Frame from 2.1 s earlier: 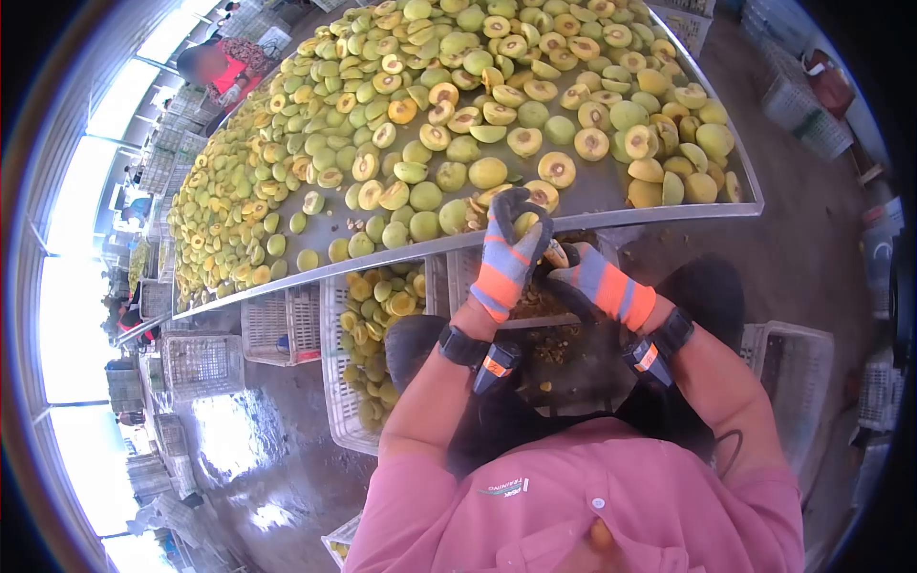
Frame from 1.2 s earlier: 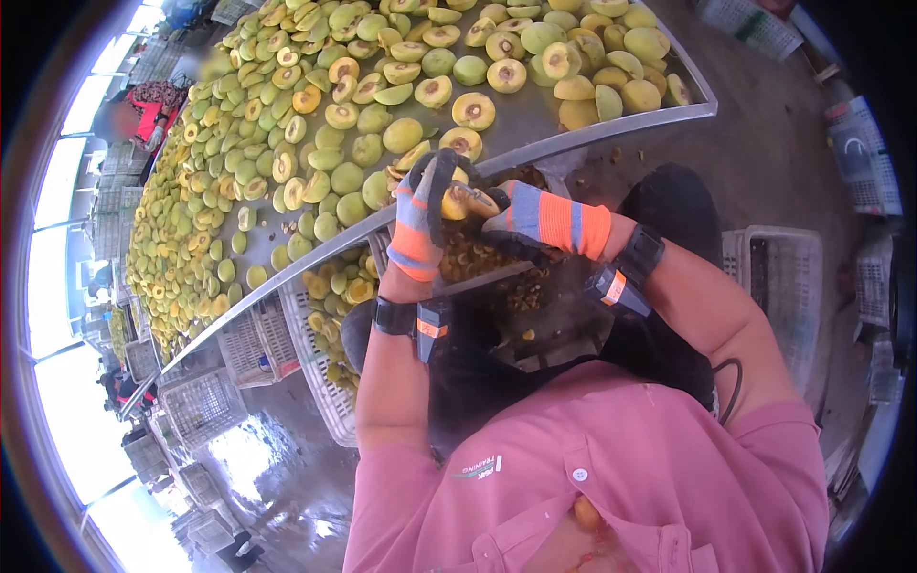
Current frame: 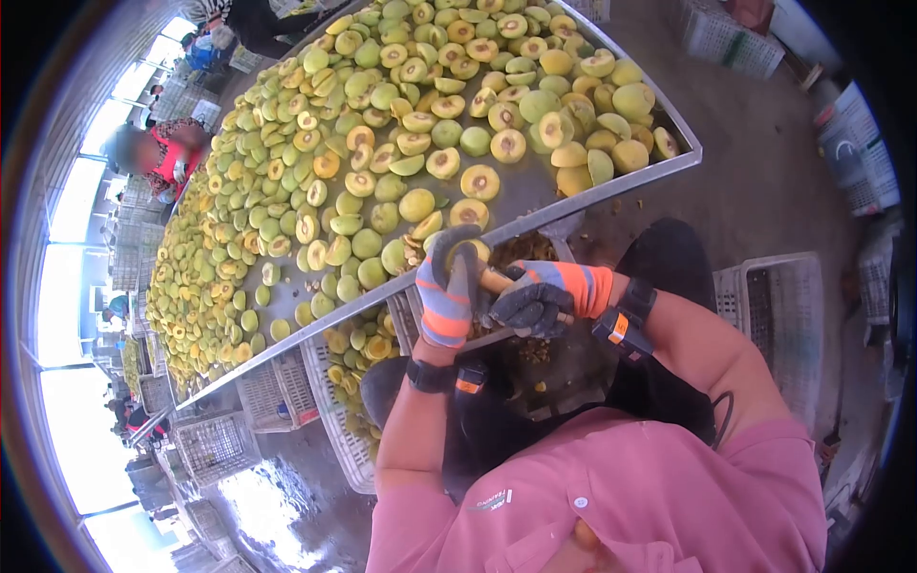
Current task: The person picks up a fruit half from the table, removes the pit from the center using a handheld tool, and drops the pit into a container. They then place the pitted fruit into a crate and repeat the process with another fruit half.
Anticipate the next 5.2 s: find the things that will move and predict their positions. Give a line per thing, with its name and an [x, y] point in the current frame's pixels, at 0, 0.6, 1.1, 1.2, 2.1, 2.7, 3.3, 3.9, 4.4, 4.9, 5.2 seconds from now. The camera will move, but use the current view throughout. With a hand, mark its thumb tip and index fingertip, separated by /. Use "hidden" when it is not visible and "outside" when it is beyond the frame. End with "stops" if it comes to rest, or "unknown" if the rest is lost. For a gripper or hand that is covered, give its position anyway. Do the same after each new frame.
wooden-handled pitting tool: [496, 281] [495, 295] [491, 287] [485, 290] [478, 321] [474, 316] [482, 330] [437, 241] [449, 237] [448, 259] [453, 259]
yellow-fleshed fruit half: [467, 256] [474, 279] [362, 321] [330, 343] hidden hidden hidden hidden hidden hidden hidden
green-yellow fruit half: hidden hidden hidden hidden hidden hidden [251, 249] [399, 257] [411, 265] [419, 260] [425, 261]
left hand: [471, 250]/[476, 232] [471, 269]/[478, 261] [342, 306]/[351, 297] [309, 333]/[317, 325] [308, 374]/[307, 370] [276, 228]/[259, 224] [245, 253]/[257, 245] [386, 275]/[391, 256] [407, 261]/[409, 244] [403, 248]/[416, 235] [410, 248]/[422, 234]
right hand: [506, 297]/[498, 311] [499, 331]/[494, 335] [485, 313]/[498, 311] [484, 317]/[493, 314] [481, 340]/[482, 329] [472, 329]/[475, 318] [486, 346]/[507, 335] [426, 274]/[421, 262] [449, 275]/[442, 267] [440, 286]/[449, 281] [450, 283]/[454, 278]

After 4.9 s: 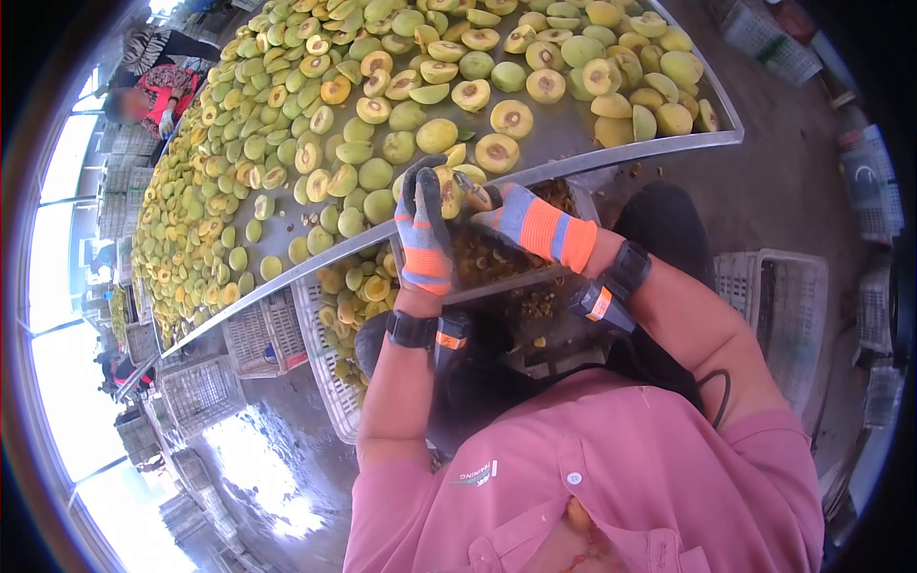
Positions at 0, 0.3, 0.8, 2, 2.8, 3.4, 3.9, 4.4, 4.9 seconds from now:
wooden-handled pitting tool: [476, 195] [478, 196] [484, 206] [474, 171] [472, 206] [477, 214] [479, 204] [496, 204] [485, 202]
green-yellow fruit half: [446, 192] [452, 193] [460, 197] [439, 194] [449, 202] [462, 202] [456, 201] [473, 197] [462, 184]
left hand: [429, 176]/[444, 164] [437, 177]/[451, 164] [455, 183]/[461, 166] [450, 192]/[431, 155] [426, 183]/[444, 169] [442, 178]/[461, 178] [452, 172]/[464, 164] [476, 180]/[477, 154] [457, 172]/[464, 153]
right hand: [464, 223]/[473, 220] [474, 223]/[477, 217] [485, 236]/[490, 229] [465, 199]/[469, 181] [467, 235]/[476, 224] [485, 240]/[482, 230] [507, 256]/[483, 238] [485, 225]/[495, 234] [477, 231]/[489, 239]

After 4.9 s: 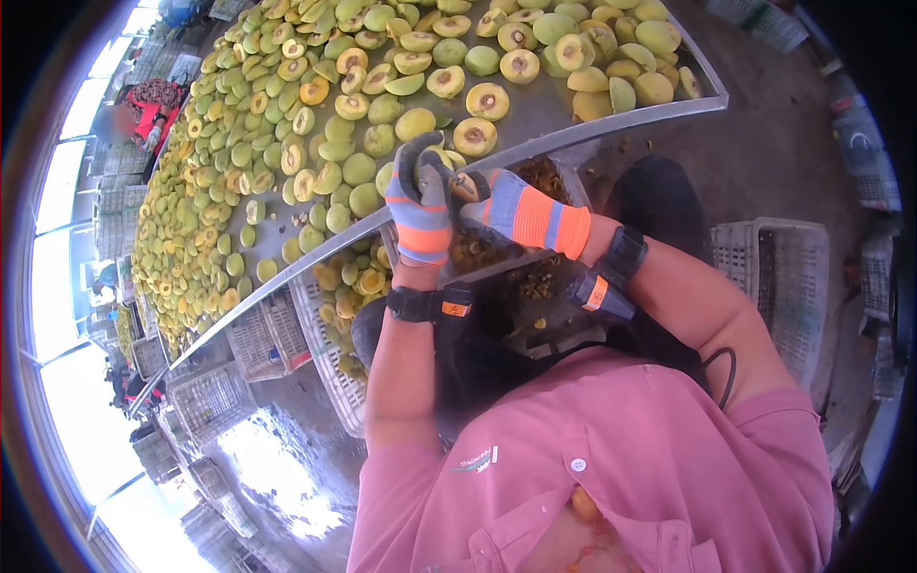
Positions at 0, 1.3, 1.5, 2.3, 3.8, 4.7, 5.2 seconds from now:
wooden-handled pitting tool: [464, 186] [460, 193] [466, 194] [470, 155] [472, 190] [497, 203] [505, 207]
green-yellow fruit half: [436, 170] [444, 178] [447, 177] [440, 176] [442, 176] [483, 186] [492, 189]
left hand: [429, 158]/[436, 139] [414, 155]/[439, 154] [413, 155]/[439, 150] [417, 149]/[448, 144] [445, 161]/[447, 148] [475, 173]/[488, 167] [481, 175]/[491, 170]
right hand: [458, 215]/[472, 222] [458, 221]/[465, 215] [461, 218]/[467, 217] [448, 185]/[462, 185] [475, 224]/[482, 224] [514, 240]/[517, 230] [506, 238]/[512, 231]

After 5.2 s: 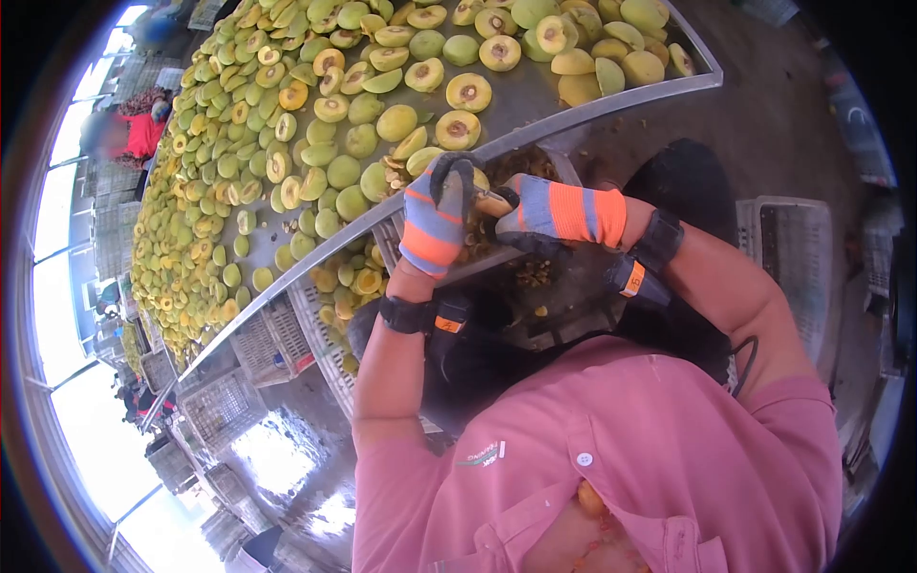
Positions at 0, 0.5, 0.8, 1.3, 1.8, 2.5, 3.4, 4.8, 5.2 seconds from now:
wooden-handled pitting tool: [491, 203] [480, 211] [476, 208] [486, 227] [490, 242] [479, 246] [464, 155] [473, 195] [478, 186]
green-yellow fruit half: [476, 186] [464, 201] [387, 239] [337, 352] [392, 374] hidden hidden hidden hidden
golden yellow fruit half: [397, 122] [397, 122] [397, 122] [397, 122] [397, 122] [397, 122] [395, 152] [449, 188] [460, 176]
left hand: [462, 173]/[473, 167] [450, 183]/[465, 182] [357, 228]/[386, 217] [327, 354]/[327, 341] [412, 377]/[388, 366] [368, 340]/[368, 333] [369, 136]/[397, 133] [446, 162]/[456, 156] [447, 157]/[446, 146]
right hand: [494, 237]/[501, 228] [496, 248]/[494, 254] [479, 236]/[491, 237] [488, 246]/[487, 232] [495, 260]/[493, 241] [491, 265]/[493, 245] [458, 187]/[459, 175] [469, 223]/[471, 210] [465, 214]/[468, 201]

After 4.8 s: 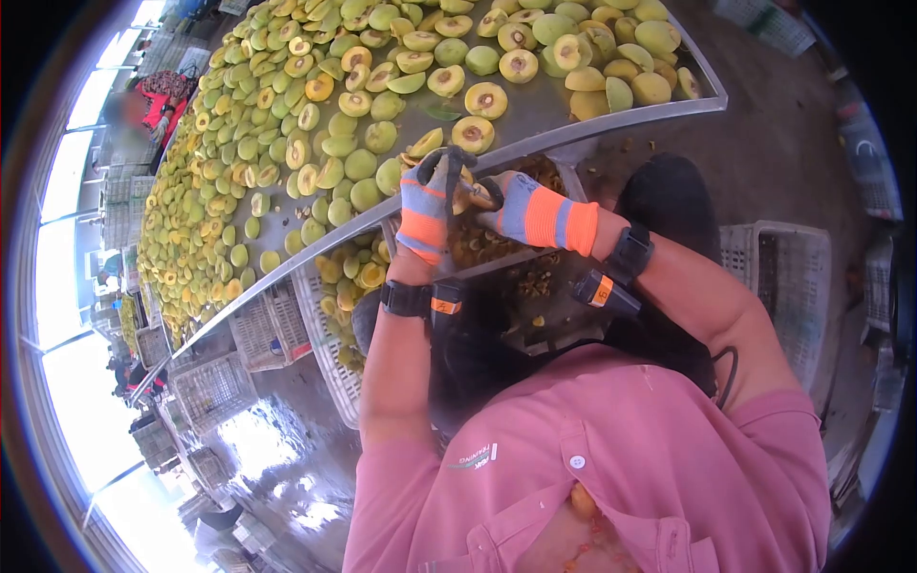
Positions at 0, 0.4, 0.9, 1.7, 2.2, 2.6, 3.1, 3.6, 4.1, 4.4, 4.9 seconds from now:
wooden-handled pitting tool: [481, 195] [487, 187] [487, 197] [495, 218] [491, 215] [499, 207] [481, 223] [490, 238] [484, 201] [498, 164] [487, 152]
golden yellow fruit half: [460, 188] [471, 178] [470, 183] [490, 194] [478, 189] [466, 193] [333, 267] hidden hidden hidden hidden
left hand: [459, 161]/[469, 156] [461, 157]/[461, 147] [478, 177]/[489, 161] [483, 182]/[500, 184] [465, 173]/[485, 178] [450, 177]/[465, 166] [341, 272]/[319, 254] [378, 366]/[367, 362] [318, 277]/[318, 272] [446, 159]/[433, 134] [453, 152]/[440, 134]
right hand: [476, 220]/[478, 209] [473, 211]/[476, 201] [494, 225]/[485, 212] [502, 242]/[504, 254] [495, 245]/[489, 248] [512, 242]/[503, 247] [482, 246]/[488, 233] [497, 256]/[506, 244] [483, 227]/[487, 211] [491, 190]/[497, 175] [473, 180]/[479, 168]

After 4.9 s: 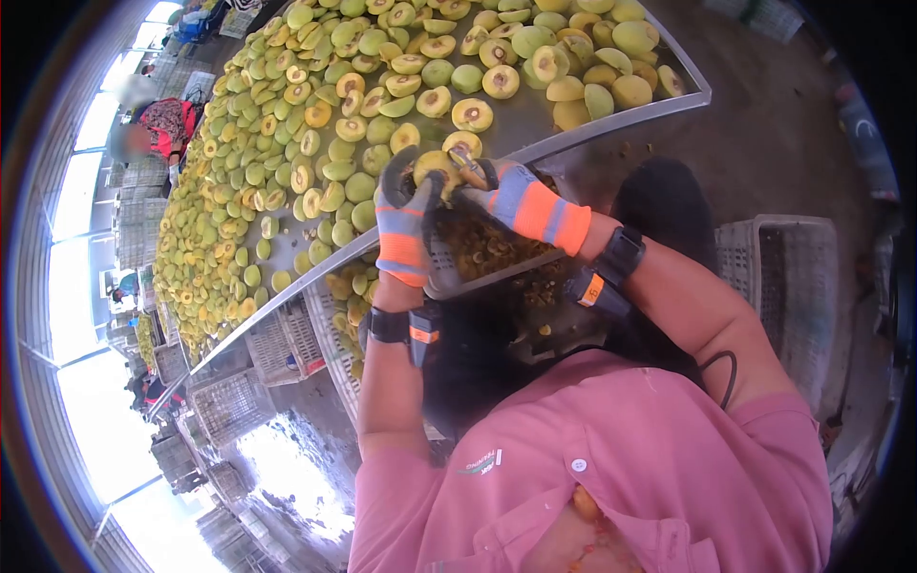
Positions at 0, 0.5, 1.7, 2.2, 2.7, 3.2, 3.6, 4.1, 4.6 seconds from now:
wooden-handled pitting tool: [470, 170] [472, 186] [463, 183] [471, 187] [473, 201] [477, 200] [474, 205] [485, 214] [484, 227]
pale green fruit half: [436, 172] [432, 191] [428, 183] [442, 179] [453, 191] [445, 195] [460, 192] [469, 197] [473, 209]
left hand: [435, 174]/[423, 157] [409, 178]/[425, 160] [418, 177]/[421, 156] [442, 185]/[442, 159] [448, 180]/[455, 168] [444, 183]/[450, 168] [460, 177]/[465, 168] [461, 185]/[473, 178] [467, 193]/[483, 202]
right hand: [457, 199]/[465, 186] [465, 211]/[475, 199] [456, 210]/[471, 199] [459, 212]/[466, 202] [471, 225]/[472, 212] [473, 230]/[477, 224] [473, 233]/[486, 230] [487, 245]/[496, 245] [492, 249]/[498, 254]

